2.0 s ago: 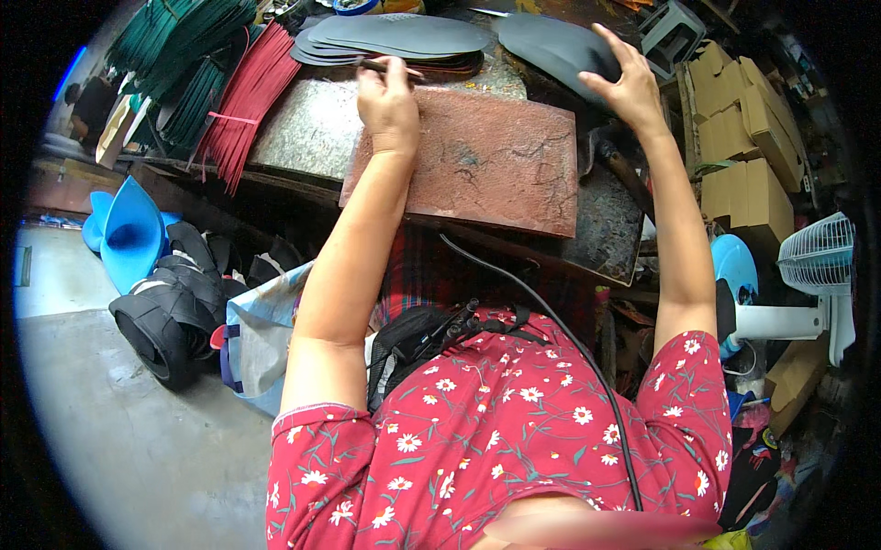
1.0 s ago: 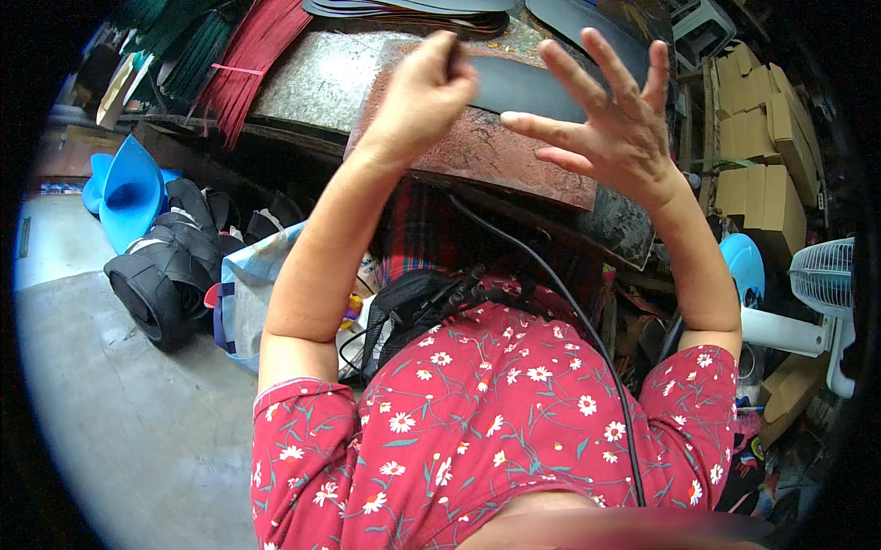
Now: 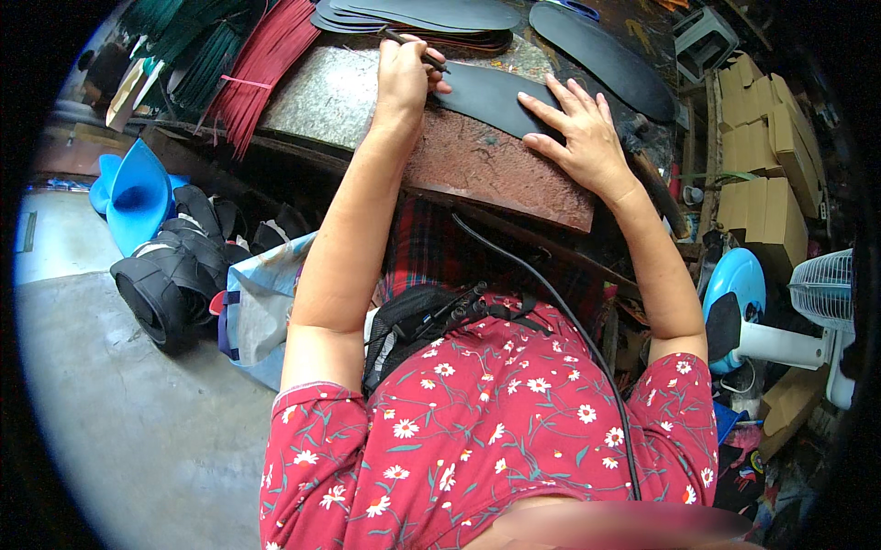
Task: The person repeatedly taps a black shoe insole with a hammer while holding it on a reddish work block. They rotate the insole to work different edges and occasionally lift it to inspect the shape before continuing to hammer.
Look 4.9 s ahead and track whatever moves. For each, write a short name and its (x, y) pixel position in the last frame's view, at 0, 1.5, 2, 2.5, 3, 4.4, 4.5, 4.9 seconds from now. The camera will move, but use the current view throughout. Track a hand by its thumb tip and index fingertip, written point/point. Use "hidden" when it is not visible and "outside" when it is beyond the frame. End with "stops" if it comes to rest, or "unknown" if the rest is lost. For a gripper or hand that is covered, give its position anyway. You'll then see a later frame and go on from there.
claw hammer: (652, 181) (599, 59) (587, 84) (598, 59) (611, 87) (687, 83) (607, 80) (593, 98)
metal punch tool: (417, 52) (455, 50) (457, 50) (468, 51) (469, 48) (520, 61) (535, 71) (435, 35)
black shoe insole: (498, 99) (508, 104) (506, 103) (510, 106) (511, 105) (518, 111) (524, 113) (504, 104)
left hand: (421, 40)/(422, 42) (469, 50)/(462, 48) (465, 45)/(464, 43) (483, 53)/(476, 49) (485, 47)/(480, 46) (533, 72)/(520, 58) (542, 79)/(532, 63) (454, 32)/(452, 29)
right hand: (525, 136)/(524, 91) (608, 82)/(612, 54) (592, 96)/(598, 75) (604, 81)/(615, 51) (613, 103)/(623, 85) (664, 108)/(679, 69) (607, 102)/(615, 79) (598, 117)/(607, 98)

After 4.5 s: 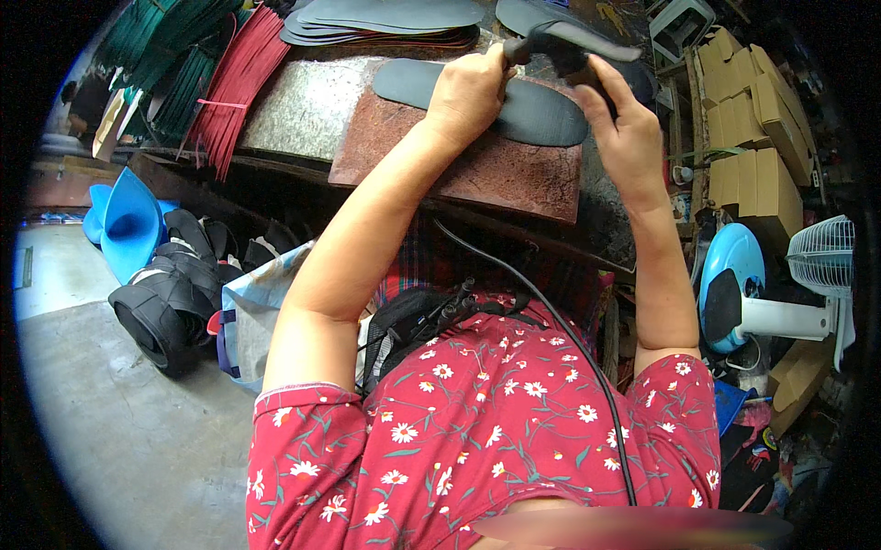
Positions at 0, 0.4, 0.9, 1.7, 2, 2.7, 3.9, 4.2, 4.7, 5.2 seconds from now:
claw hammer: (575, 63) (567, 85) (629, 23) (568, 60) (642, 36) (656, 48) (567, 78) (649, 33) (618, 32) (614, 43)
metal punch tool: (505, 63) (402, 38) (433, 50) (460, 44) (449, 47) (475, 48) (427, 50) (457, 45) (444, 48) (451, 47)
black shoe insole: (498, 107) (477, 100) (485, 101) stops
left hand: (513, 71)/(502, 56) (420, 33)/(418, 30) (451, 53)/(439, 44) (466, 50)/(455, 41) (467, 50)/(458, 45) (487, 59)/(478, 48) (442, 46)/(438, 45) (463, 55)/(455, 45) (463, 50)/(454, 46) (467, 48)/(462, 46)
right hand: (578, 86)/(586, 62) (573, 103)/(581, 83) (613, 59)/(628, 20) (566, 79)/(577, 55) (643, 77)/(646, 40) (649, 79)/(658, 37) (575, 93)/(583, 75) (608, 57)/(616, 18) (617, 68)/(620, 40) (618, 76)/(624, 52)

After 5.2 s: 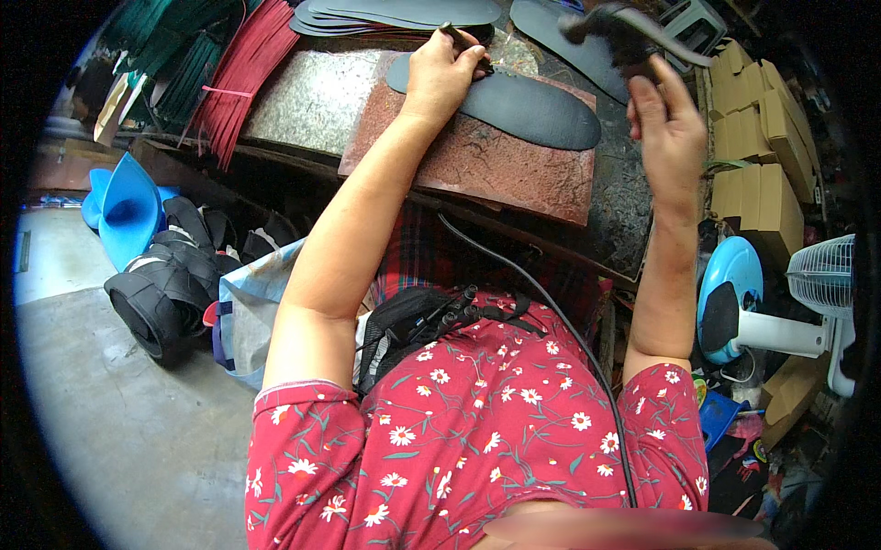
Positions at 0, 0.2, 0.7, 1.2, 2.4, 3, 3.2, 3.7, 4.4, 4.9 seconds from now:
claw hammer: (630, 52) (648, 60) (688, 60) (593, 90) (569, 60) (580, 61) (600, 80) (581, 44) (645, 31) (577, 66)
metal punch tool: (464, 45) (489, 48) (485, 49) (431, 35) (495, 57) (503, 57) (438, 32) (428, 38) (443, 44) (448, 45)
black shoe insole: (500, 102) (501, 102) (501, 104) (495, 95) (501, 97) (506, 97) (494, 82) (491, 82) (487, 94) (487, 95)
left hand: (480, 47)/(475, 45) (499, 59)/(488, 45) (504, 58)/(493, 47) (452, 34)/(450, 32) (492, 56)/(482, 46) (503, 60)/(494, 44) (459, 32)/(457, 32) (447, 35)/(442, 35) (461, 47)/(450, 41) (461, 42)/(456, 41)
right hand: (633, 86)/(640, 62) (631, 88)/(638, 55) (663, 86)/(665, 50) (599, 109)/(609, 92) (575, 80)/(588, 53) (580, 84)/(591, 62) (602, 98)/(608, 88) (591, 58)/(586, 54) (646, 61)/(640, 28) (589, 83)/(594, 64)

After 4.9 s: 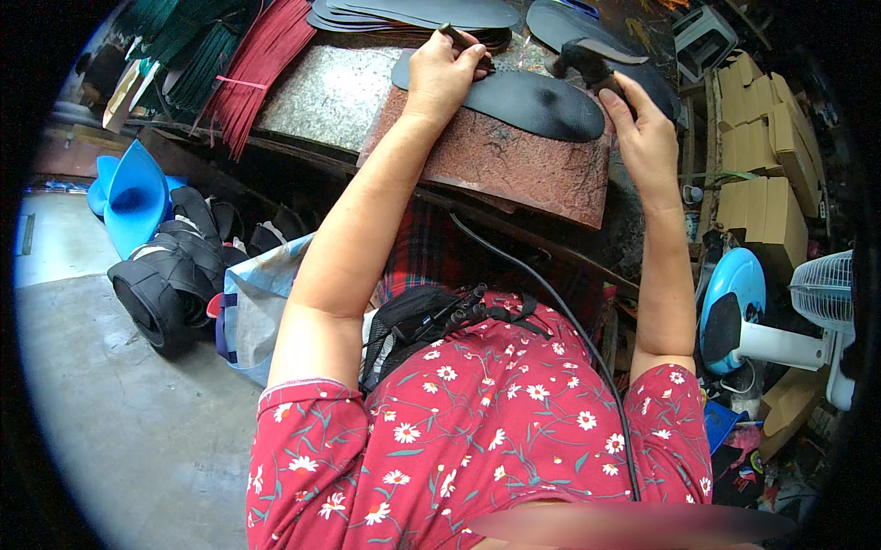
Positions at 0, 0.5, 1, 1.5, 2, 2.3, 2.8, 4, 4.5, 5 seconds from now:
claw hammer: (596, 74) (587, 80) (643, 43) (652, 142) (646, 156) (641, 167) (641, 167) (641, 167) (641, 167) (658, 170)
metal punch tool: (465, 47) (459, 41) (460, 45) (440, 40) (503, 66) (451, 43) (452, 44) (375, 63) (376, 59) (439, 51)
black shoe insole: (502, 98) (502, 94) (501, 94) (504, 94) (470, 72) (433, 2) (418, 4) stops
black shoe insole: (578, 27) (578, 27) (578, 27) (578, 27) (578, 27) (578, 27) (594, 45) (491, 98) (482, 99) (509, 117)
left hand: (478, 44)/(474, 43) (479, 41)/(471, 39) (474, 48)/(466, 47) (457, 34)/(458, 35) (513, 61)/(510, 49) (474, 38)/(463, 32) (462, 46)/(453, 44) (386, 55)/(390, 55) (394, 54)/(391, 55) (457, 48)/(451, 49)
right hand: (605, 91)/(610, 72) (590, 98)/(595, 82) (644, 83)/(641, 49) (646, 153)/(658, 134) (537, 110)/(513, 60) (451, 22)/outside (608, 88)/(612, 53) (532, 155)/(525, 115) (522, 141)/(517, 98) (651, 171)/(664, 162)

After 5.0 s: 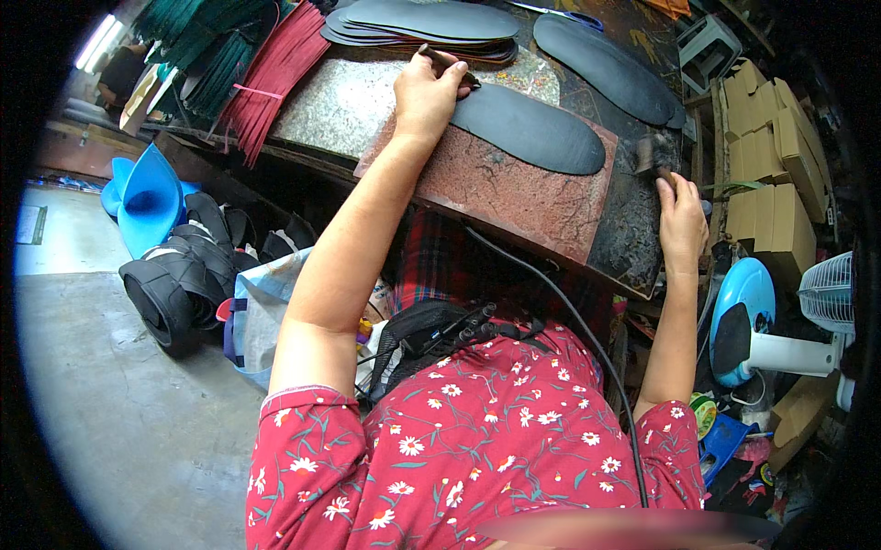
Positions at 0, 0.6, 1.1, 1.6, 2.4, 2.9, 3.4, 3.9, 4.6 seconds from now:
claw hammer: (663, 179) (573, 76) (584, 67) (631, 68) (606, 93) (615, 102) (616, 98) (594, 108) (619, 58)
metal punch tool: (447, 65) (465, 57) (499, 66) (481, 65) (486, 64) (498, 69) (518, 71) (456, 63) (458, 62)
left hand: (465, 62)/(459, 62) (482, 67)/(473, 58) (499, 74)/(487, 65) (499, 72)/(489, 64) (508, 70)/(499, 64) (519, 75)/(511, 66) (530, 77)/(522, 69) (473, 64)/(467, 60) (472, 59)/(470, 57)
right hand: (657, 181)/(670, 172) (572, 92)/(578, 70) (584, 91)/(590, 61) (620, 105)/(627, 75) (604, 109)/(614, 88) (614, 116)/(622, 96) (612, 123)/(620, 104) (605, 122)/(610, 105) (627, 92)/(629, 64)

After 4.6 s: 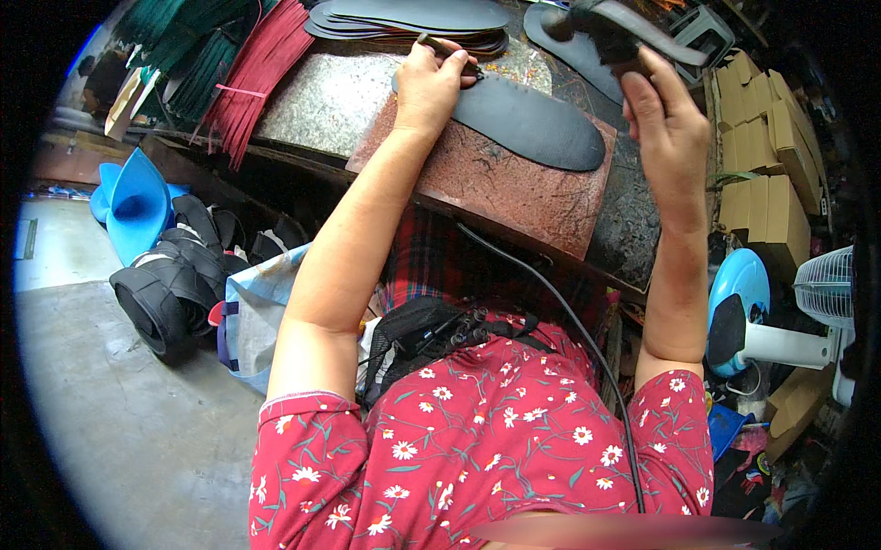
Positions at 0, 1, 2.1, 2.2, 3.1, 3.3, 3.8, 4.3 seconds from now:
claw hammer: (619, 52) (671, 71) (688, 86) (615, 87) (639, 49) (592, 75) stops
metal punch tool: (447, 54) (482, 57) (503, 64) (533, 73) (477, 54) (453, 54) (479, 55) (516, 68)
black shoe insole: (507, 115) (507, 116) (512, 119) (523, 125) (505, 112) (504, 109) (506, 109) (516, 116)
left hand: (461, 51)/(459, 49) (502, 69)/(493, 57) (522, 74)/(511, 64) (534, 82)/(525, 68) (489, 66)/(477, 54) (478, 55)/(471, 52) (493, 64)/(482, 56) (519, 73)/(508, 58)
right hand: (625, 86)/(626, 56) (647, 103)/(649, 69) (667, 117)/(669, 75) (636, 113)/(640, 77) (618, 78)/(621, 40) (595, 91)/(602, 71) (587, 99)/(595, 81) (596, 99)/(604, 79)

